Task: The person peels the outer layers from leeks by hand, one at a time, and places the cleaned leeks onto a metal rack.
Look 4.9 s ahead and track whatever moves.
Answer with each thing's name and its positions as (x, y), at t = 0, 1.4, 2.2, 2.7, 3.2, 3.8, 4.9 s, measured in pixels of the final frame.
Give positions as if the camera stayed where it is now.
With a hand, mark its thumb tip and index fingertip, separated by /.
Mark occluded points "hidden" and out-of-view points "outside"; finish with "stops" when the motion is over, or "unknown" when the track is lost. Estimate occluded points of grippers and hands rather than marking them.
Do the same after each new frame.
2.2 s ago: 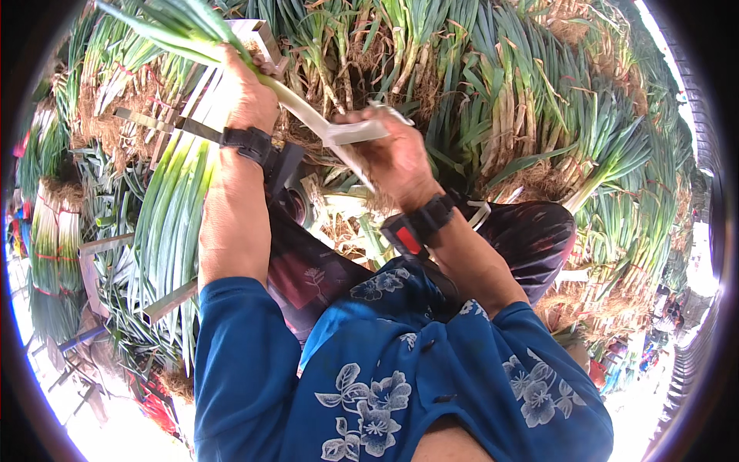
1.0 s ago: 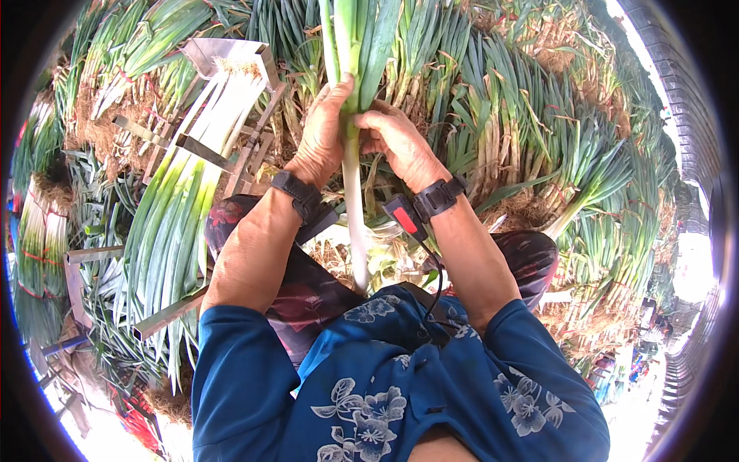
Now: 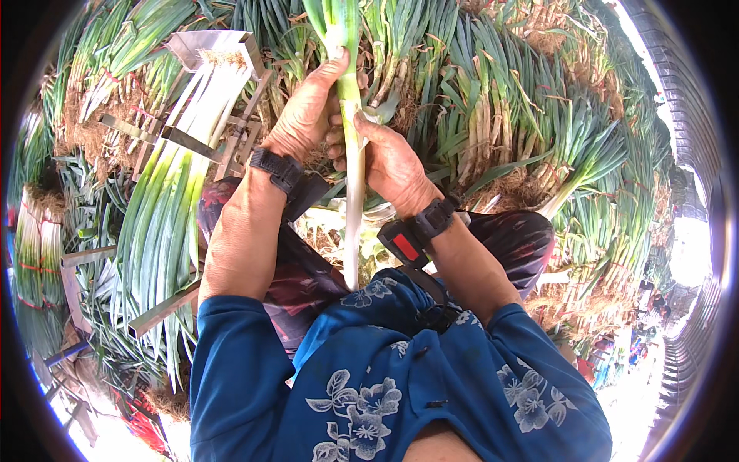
long leek with white stalk: (349, 98) (171, 106) (325, 64) (330, 71) (333, 81) (275, 43) (179, 85)
left hand: (346, 56)/(360, 68) (114, 109)/(133, 75) (303, 52)/(315, 37) (320, 57)/(321, 41) (321, 62)/(323, 44) (367, 164)/(380, 156) (163, 69)/(162, 68)
right hand: (358, 117)/(334, 123) (521, 150)/(515, 152) (361, 141)/(344, 159) (369, 147)/(353, 167) (381, 154)/(359, 190) (356, 164)/(332, 218) (407, 121)/(398, 112)

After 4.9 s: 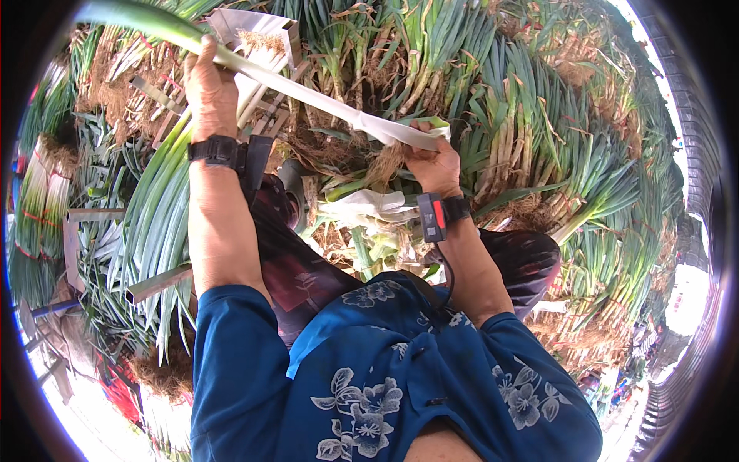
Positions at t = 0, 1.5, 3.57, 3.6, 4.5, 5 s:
long leek with white stalk: (222, 57) (154, 110) (159, 119) (161, 117) (166, 131) (171, 128)
left hand: (208, 37)/(207, 37) (116, 100)/(126, 95) (151, 125)/(155, 125) (152, 124)/(156, 124) (133, 133)/(131, 133) (169, 138)/(163, 128)
right hand: (437, 132)/(429, 122) (422, 133)/(406, 139) (434, 233)/(431, 237) (434, 234)/(431, 239) (435, 219)/(433, 221) (311, 86)/(309, 84)

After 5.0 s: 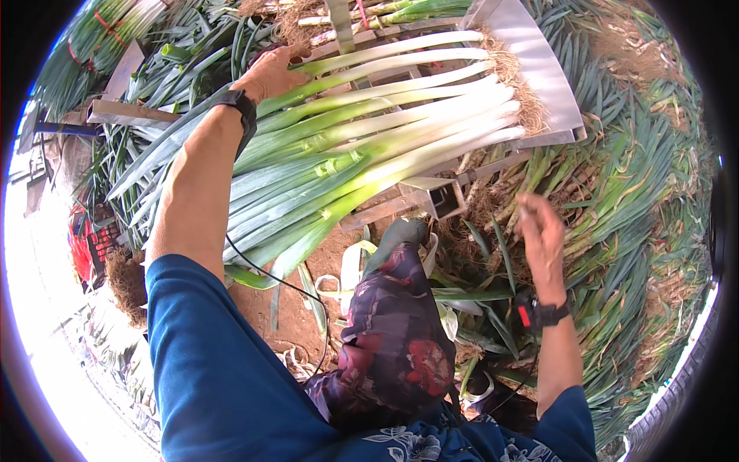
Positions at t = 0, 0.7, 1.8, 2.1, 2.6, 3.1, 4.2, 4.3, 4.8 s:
long leek with white stalk: (318, 67) (311, 71) (320, 67) (319, 69) (315, 74) (328, 94) (323, 94) (322, 100) (322, 86)
left hand: (305, 76)/(304, 52) (304, 81)/(306, 61) (302, 76)/(302, 62) (293, 82)/(296, 65) (303, 85)/(303, 71) (314, 111)/(313, 90) (310, 117)/(307, 95) (311, 120)/(307, 99) (301, 106)/(300, 86)
right hand: (522, 210)/(519, 199) (458, 62)/(457, 63) (422, 72)/(413, 59) (413, 76)/(407, 63) (448, 53)/(447, 37) (453, 65)/(450, 51) (368, 92)/(369, 64) (366, 98)/(367, 69) (483, 218)/(487, 203)

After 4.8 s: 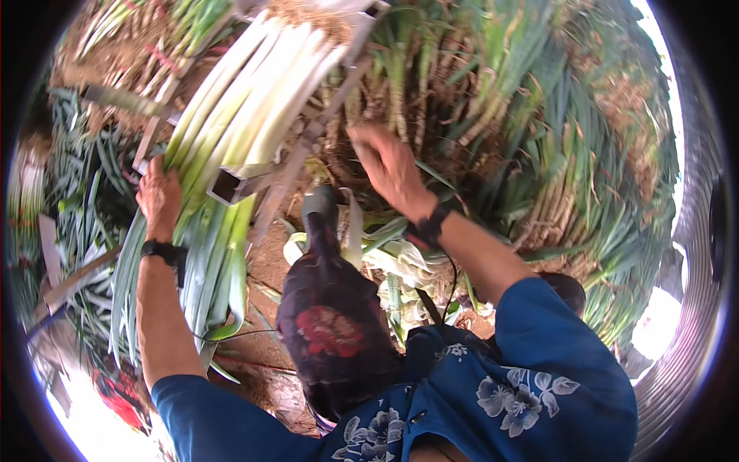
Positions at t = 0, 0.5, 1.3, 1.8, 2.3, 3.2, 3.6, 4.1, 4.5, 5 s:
long leek with white stalk: (179, 141) (172, 124) hidden hidden hidden hidden hidden hidden hidden hidden
thick leek with bushy roots: hidden hidden hidden hidden hidden (516, 130) (516, 130) (524, 120) (545, 120) (572, 184)
left hand: (171, 170)/(161, 156) (156, 178)/(144, 155) (116, 193)/(105, 179) unknown
right hand: (360, 149)/(355, 133) (419, 208)/(418, 205) (478, 177)/(482, 168) (430, 227)/(431, 226) (463, 168)/(464, 162) (484, 156)/(478, 156) (478, 138)/(478, 139) (495, 125)/(486, 129) (516, 131)/(504, 140) (531, 186)/(517, 190)

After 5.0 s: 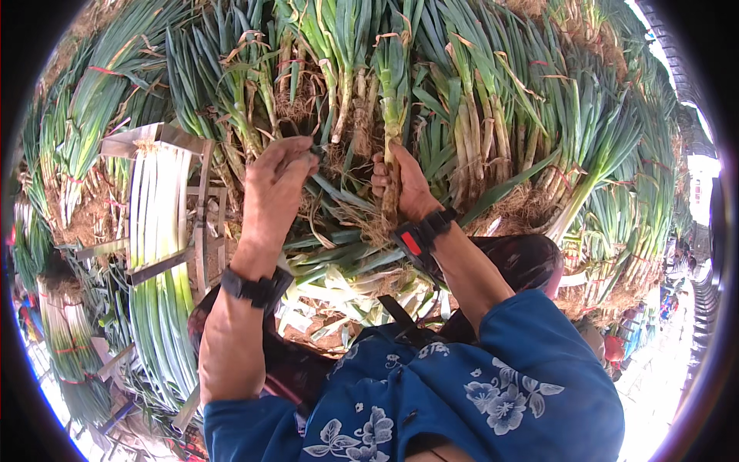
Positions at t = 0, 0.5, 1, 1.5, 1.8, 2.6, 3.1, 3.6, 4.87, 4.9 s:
thick leek with bushy roots: (393, 115) (271, 205) (246, 190) (165, 174) (222, 197) (230, 211) (217, 175) (170, 205) (115, 248) (107, 246)
left hand: (304, 156)/(309, 141) (265, 117)/(252, 112) (225, 104)/(226, 106) (113, 150)/(130, 139) (206, 120)/(220, 109) (230, 116)/(240, 110) (185, 124)/(188, 125) (127, 155)/(151, 145) (63, 239)/(80, 208) (58, 250)/(71, 226)
right hand: (393, 142)/(379, 157) (341, 250)/(327, 252) (304, 145)/(302, 144) (523, 166)/(522, 168) (378, 145)/(369, 129) (273, 162)/(277, 154) (341, 147)/(338, 146) (488, 147)/(473, 148) (492, 145)/(479, 148) (512, 150)/(497, 148)

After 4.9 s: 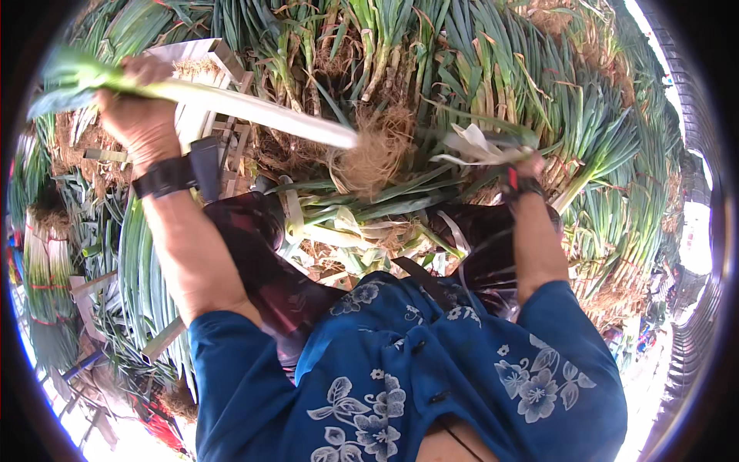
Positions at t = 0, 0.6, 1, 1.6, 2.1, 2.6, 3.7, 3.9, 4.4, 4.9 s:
thick leek with bushy roots: (162, 88) (288, 57) (324, 50) (346, 58) (334, 58) (248, 66) (304, 53) (302, 56) (296, 59) (229, 50)
left hand: (99, 86)/(125, 68) (246, 21)/(294, 14) (297, 19)/(341, 20) (324, 25)/(362, 26) (310, 17)/(364, 25) (192, 21)/(237, 12) (293, 29)/(294, 15) (294, 30)/(295, 14) (285, 28)/(279, 25) (188, 35)/(186, 35)
right hand: (527, 129)/(514, 126) (369, 97)/(362, 95) (338, 61)/(336, 69) (350, 79)/(345, 75) (357, 104)/(343, 102) (446, 106)/(448, 106) (324, 90)/(322, 72) (326, 91)/(325, 76) (339, 92)/(343, 78) (456, 132)/(456, 135)

